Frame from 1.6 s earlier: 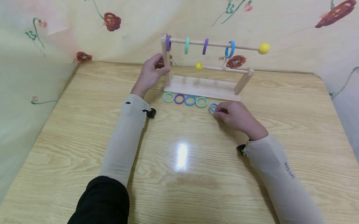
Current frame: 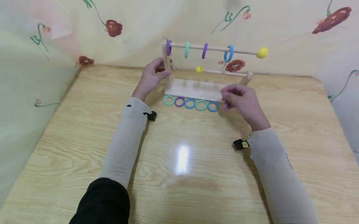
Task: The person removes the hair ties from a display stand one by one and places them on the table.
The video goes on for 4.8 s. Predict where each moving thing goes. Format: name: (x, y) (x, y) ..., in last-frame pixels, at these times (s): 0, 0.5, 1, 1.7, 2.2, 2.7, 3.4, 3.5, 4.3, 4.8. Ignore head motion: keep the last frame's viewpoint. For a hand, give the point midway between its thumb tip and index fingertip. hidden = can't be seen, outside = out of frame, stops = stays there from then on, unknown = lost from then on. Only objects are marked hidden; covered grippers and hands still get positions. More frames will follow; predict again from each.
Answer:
blue hair tie: (229, 54) (229, 55) (239, 53) (260, 65) (222, 102) (224, 107) stops
right hand: (227, 92) (234, 59) (243, 59) (260, 70) (231, 109) (233, 111) (234, 111) (234, 111) (236, 109) (238, 107)

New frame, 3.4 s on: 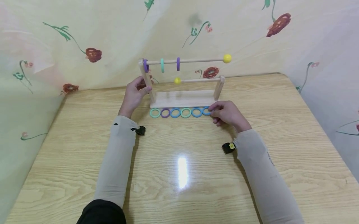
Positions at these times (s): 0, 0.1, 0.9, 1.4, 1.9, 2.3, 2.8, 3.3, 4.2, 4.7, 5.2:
purple hair tie: (178, 64) (178, 64) (178, 64) (178, 64) (178, 64) (178, 64) (179, 64) (189, 60) (222, 56) (235, 55) (236, 70)
right hand: (216, 113) (216, 112) (217, 111) (219, 109) (215, 98) (190, 70) (181, 71) (191, 64) (223, 60) (235, 58) (237, 74)

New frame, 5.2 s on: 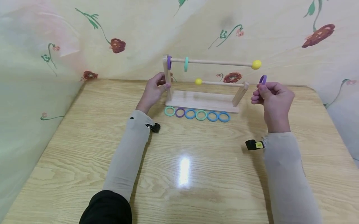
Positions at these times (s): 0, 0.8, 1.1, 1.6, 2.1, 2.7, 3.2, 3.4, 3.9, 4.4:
purple hair tie: (263, 81) (236, 119) stops
right hand: (263, 85) (243, 124) (245, 123) (246, 122) (245, 123) (245, 123) (233, 106) (216, 93) (192, 71) (195, 72)

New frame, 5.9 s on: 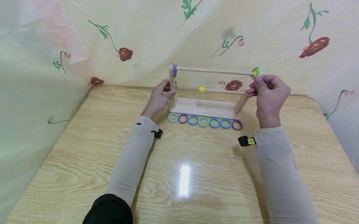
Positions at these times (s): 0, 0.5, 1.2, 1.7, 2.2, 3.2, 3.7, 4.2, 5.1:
mint green hair tie: (257, 73) (265, 75) (269, 78) (288, 76) (272, 107) (252, 133) (250, 132) (249, 130) (249, 128)
wooden display stand: (206, 97) (210, 98) (211, 99) (211, 99) (212, 99) (217, 100) stops
left hand: (182, 87) (185, 87) (187, 88) (187, 88) (187, 89) (193, 90) stops
right hand: (261, 77) (273, 75) (279, 78) (290, 80) (276, 112) (260, 140) (258, 138) (256, 136) (258, 134)

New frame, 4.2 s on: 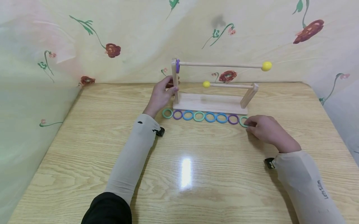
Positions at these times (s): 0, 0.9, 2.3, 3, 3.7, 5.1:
purple hair tie: (178, 66) (178, 66) (178, 66) (178, 66) (173, 65) (200, 67)
right hand: (252, 127) (254, 125) (245, 98) (199, 75) (182, 71) (212, 75)

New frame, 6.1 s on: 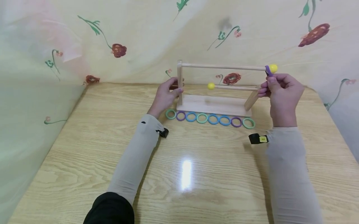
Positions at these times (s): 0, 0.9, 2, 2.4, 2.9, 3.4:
purple hair tie: (269, 72) (284, 79) (260, 126) stops
right hand: (273, 75) (287, 84) (266, 131) (263, 129) (262, 127) (263, 125)

